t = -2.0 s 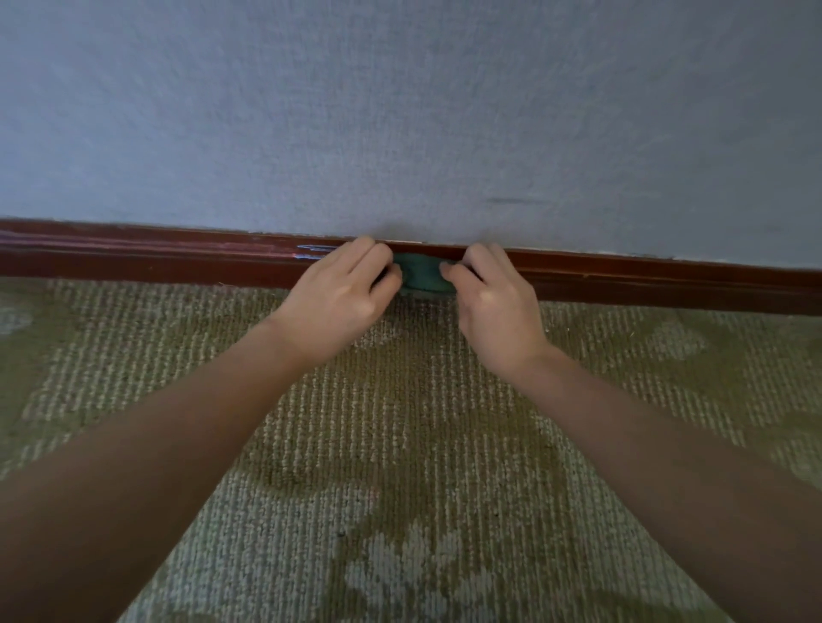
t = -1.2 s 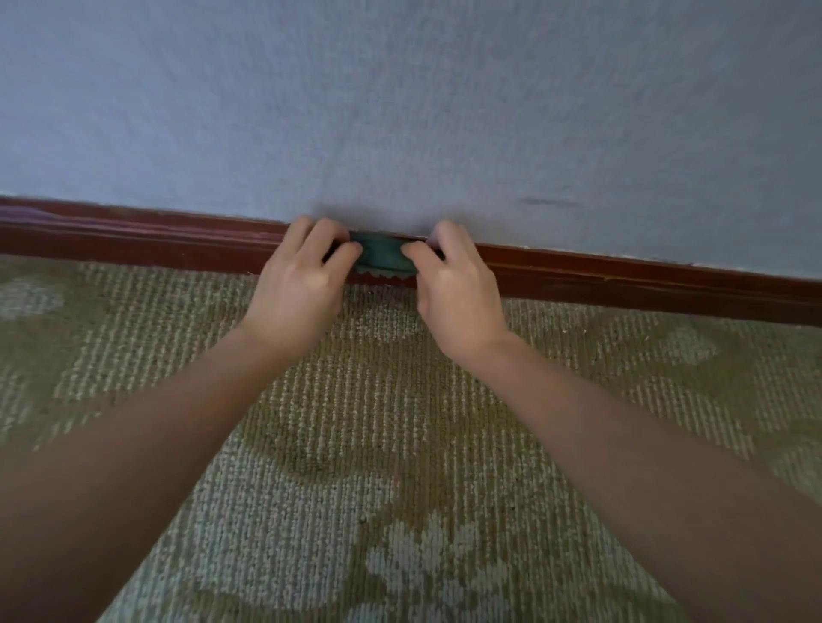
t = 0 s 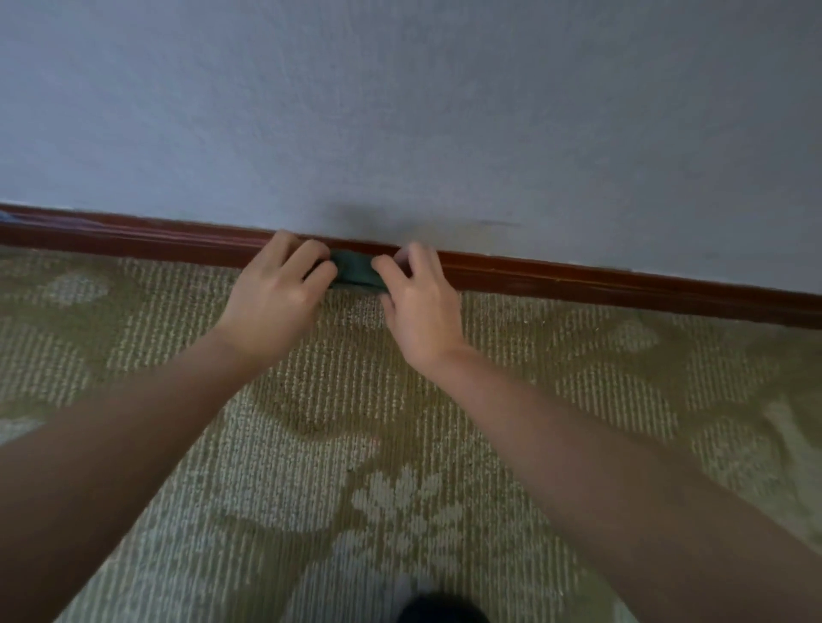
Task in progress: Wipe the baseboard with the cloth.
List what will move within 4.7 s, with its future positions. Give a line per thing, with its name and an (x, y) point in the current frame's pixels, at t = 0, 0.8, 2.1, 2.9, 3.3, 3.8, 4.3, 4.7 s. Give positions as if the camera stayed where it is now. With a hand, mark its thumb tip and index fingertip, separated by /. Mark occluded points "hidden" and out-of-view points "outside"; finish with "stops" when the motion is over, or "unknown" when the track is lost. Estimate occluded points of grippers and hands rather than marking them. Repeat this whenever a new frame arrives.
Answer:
green cleaning cloth: (356, 268) (346, 262) (361, 271) (352, 272) (341, 267) (345, 257) (291, 255) (308, 258)
left hand: (306, 275)/(319, 274) (306, 258)/(314, 260) (325, 267)/(329, 277) (317, 266)/(319, 281) (301, 263)/(308, 275) (293, 256)/(304, 263) (249, 256)/(261, 259) (258, 262)/(276, 261)
right hand: (396, 307)/(383, 271) (390, 286)/(377, 267) (403, 297)/(388, 279) (395, 293)/(380, 279) (384, 284)/(367, 275) (388, 282)/(369, 265) (339, 282)/(325, 262) (357, 281)/(340, 265)

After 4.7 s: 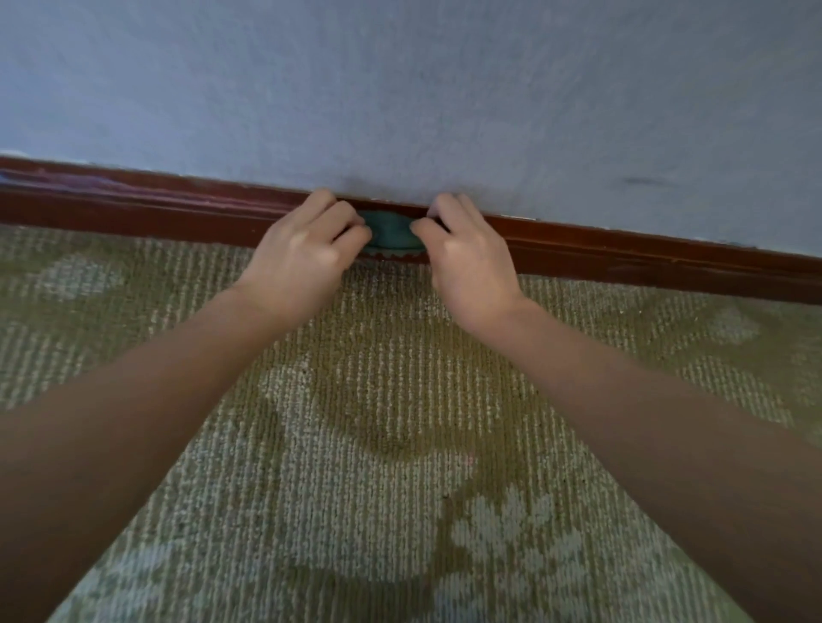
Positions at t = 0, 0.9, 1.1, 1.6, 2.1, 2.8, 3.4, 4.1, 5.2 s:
green cleaning cloth: (392, 231) (408, 251) (347, 247) (354, 247) (354, 242) (335, 227) (300, 221) (268, 216) (275, 220)
left hand: (329, 237)/(353, 235) (359, 240)/(360, 263) (297, 237)/(303, 260) (280, 249)/(300, 255) (274, 249)/(295, 254) (290, 216)/(295, 231) (242, 213)/(259, 223) (213, 210)/(233, 216) (220, 206)/(224, 233)
right hand: (449, 261)/(431, 240) (460, 278)/(447, 271) (401, 279)/(388, 269) (411, 288)/(389, 257) (408, 269)/(392, 240) (396, 266)/(372, 235) (365, 259)/(340, 233) (339, 254)/(318, 233) (342, 247)/(323, 235)

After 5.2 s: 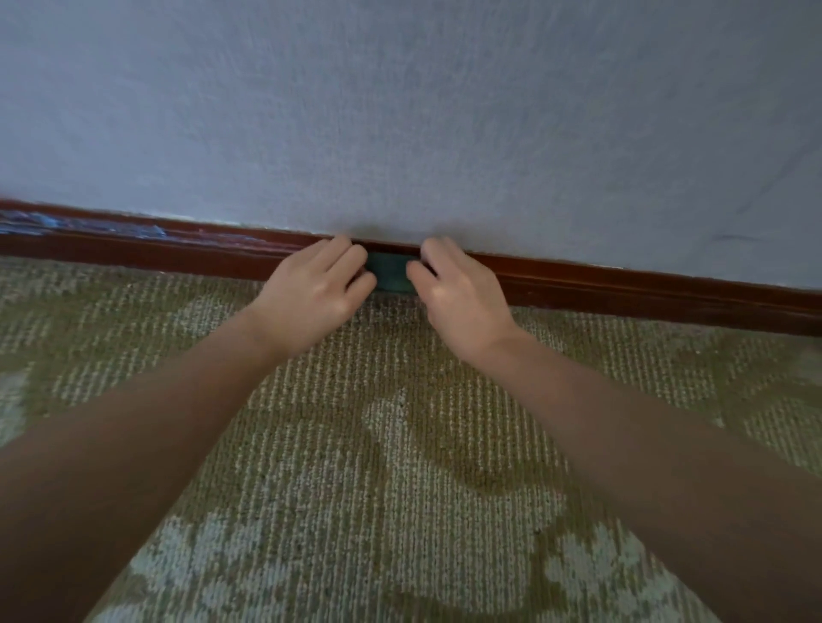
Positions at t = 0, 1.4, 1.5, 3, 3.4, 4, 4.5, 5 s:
green cleaning cloth: (390, 271) (309, 263) (317, 258) (314, 273) (301, 274) (312, 253) (323, 256) (323, 258)
left hand: (348, 261)/(346, 282) (244, 279)/(263, 269) (256, 269)/(274, 260) (265, 257)/(272, 272) (258, 263)/(264, 276) (258, 247)/(269, 258) (271, 246)/(280, 258) (274, 249)/(285, 253)
right hand: (444, 294)/(431, 284) (375, 291)/(348, 269) (373, 285)/(353, 268) (367, 298)/(348, 277) (355, 284)/(341, 280) (365, 275)/(341, 252) (380, 280)/(354, 253) (376, 279)/(351, 253)

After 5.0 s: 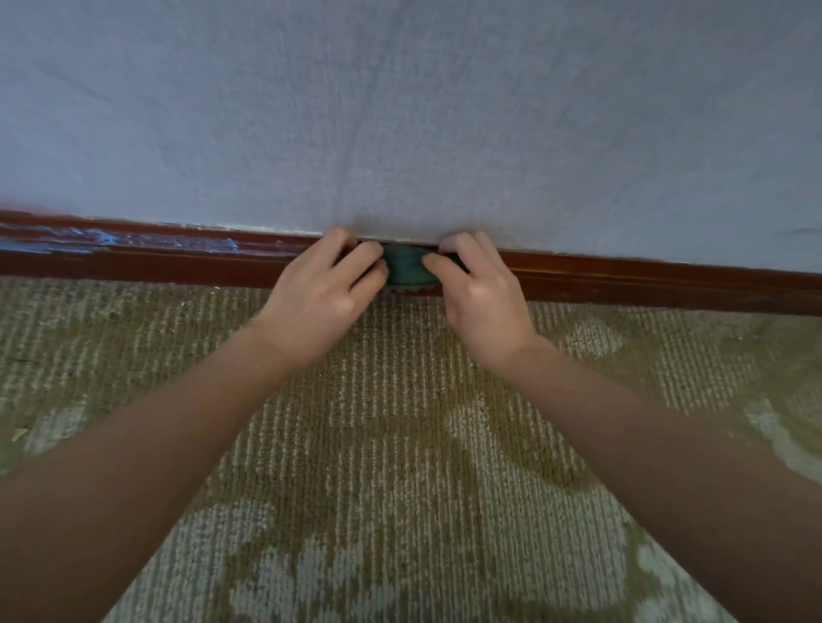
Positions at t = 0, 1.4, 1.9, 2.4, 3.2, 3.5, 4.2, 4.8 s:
green cleaning cloth: (407, 266) (386, 265) (352, 262) (319, 257) (304, 258) (302, 260) (320, 263) (285, 275)
left hand: (365, 259)/(366, 263) (344, 257)/(349, 263) (301, 264)/(315, 260) (263, 255)/(282, 254) (242, 262)/(265, 258) (243, 269)/(262, 260) (263, 256)/(277, 260) (235, 274)/(241, 279)
right hand: (456, 284)/(433, 260) (435, 282)/(412, 259) (408, 281)/(382, 257) (380, 281)/(351, 254) (362, 281)/(336, 255) (355, 282)/(333, 255) (376, 288)/(352, 262) (352, 301)/(327, 278)

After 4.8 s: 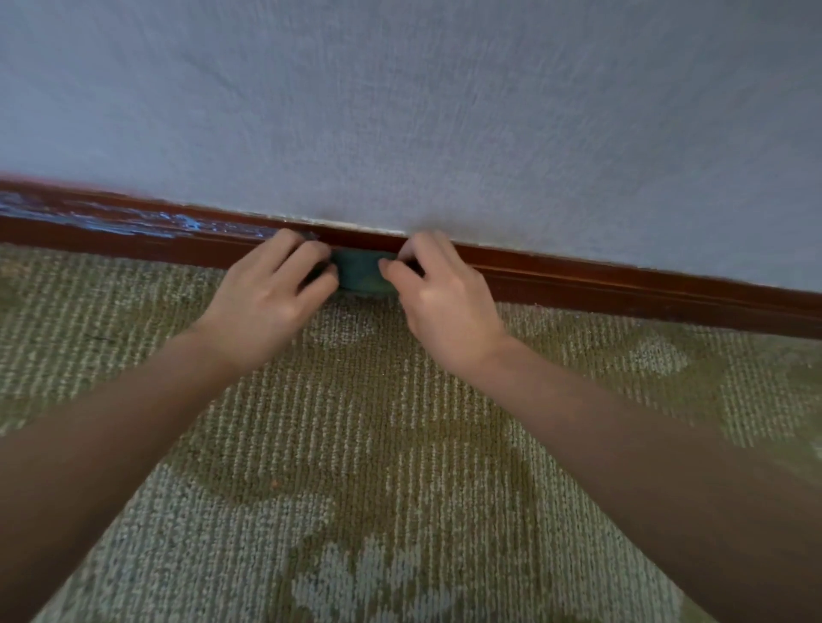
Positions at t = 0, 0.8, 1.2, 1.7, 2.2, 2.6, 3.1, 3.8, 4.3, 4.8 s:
green cleaning cloth: (361, 271) (360, 276) (339, 259) (339, 257) (306, 248) (301, 279) (314, 248) (255, 240) (281, 248) (254, 251)
left hand: (313, 267)/(317, 272) (307, 265)/(316, 277) (286, 248)/(296, 255) (290, 246)/(302, 249) (232, 254)/(255, 253) (215, 294)/(238, 283) (252, 258)/(262, 262) (191, 235)/(210, 237) (218, 245)/(236, 245) (192, 252)/(209, 260)
right hand: (423, 302)/(403, 277) (413, 290)/(402, 281) (399, 282)/(378, 259) (401, 288)/(375, 260) (375, 291)/(347, 260) (374, 310)/(335, 268) (373, 280)/(353, 263) (315, 273)/(287, 237) (341, 284)/(317, 256) (327, 287)/(306, 273)

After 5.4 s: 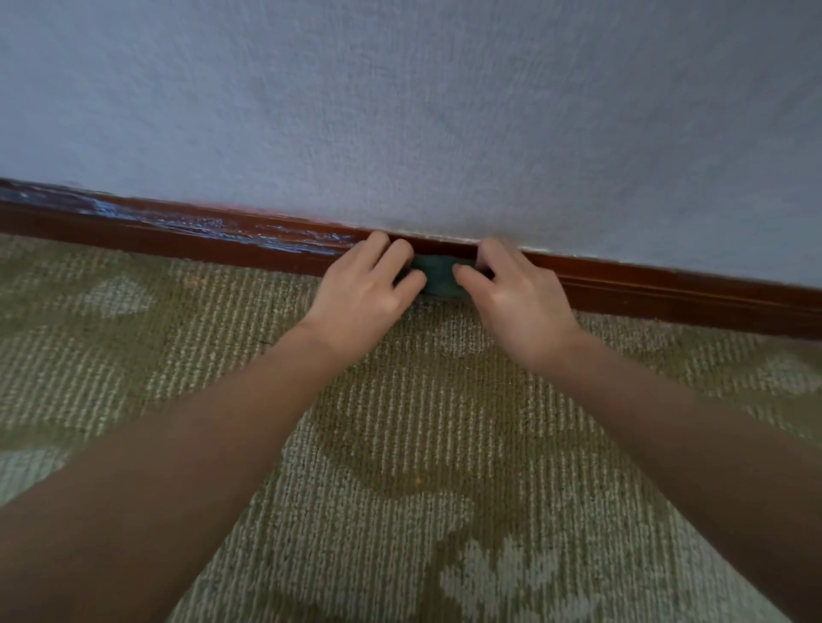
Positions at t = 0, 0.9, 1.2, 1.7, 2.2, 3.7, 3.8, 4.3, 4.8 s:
green cleaning cloth: (439, 275) (400, 259) (386, 259) (370, 270) (410, 262) (400, 254) (395, 255) (374, 254) (363, 253)
left hand: (388, 268)/(396, 284) (350, 261)/(366, 248) (329, 263)/(349, 251) (316, 272)/(331, 263) (360, 256)/(373, 254) (335, 252)/(355, 245) (334, 253)/(351, 247) (315, 251)/(333, 243) (307, 251)/(324, 240)
right hand: (491, 299)/(476, 283) (467, 295)/(443, 260) (439, 288)/(422, 267) (410, 302)/(395, 265) (452, 283)/(436, 252) (439, 275)/(433, 247) (431, 277)/(424, 249) (412, 280)/(400, 251) (406, 284)/(389, 256)

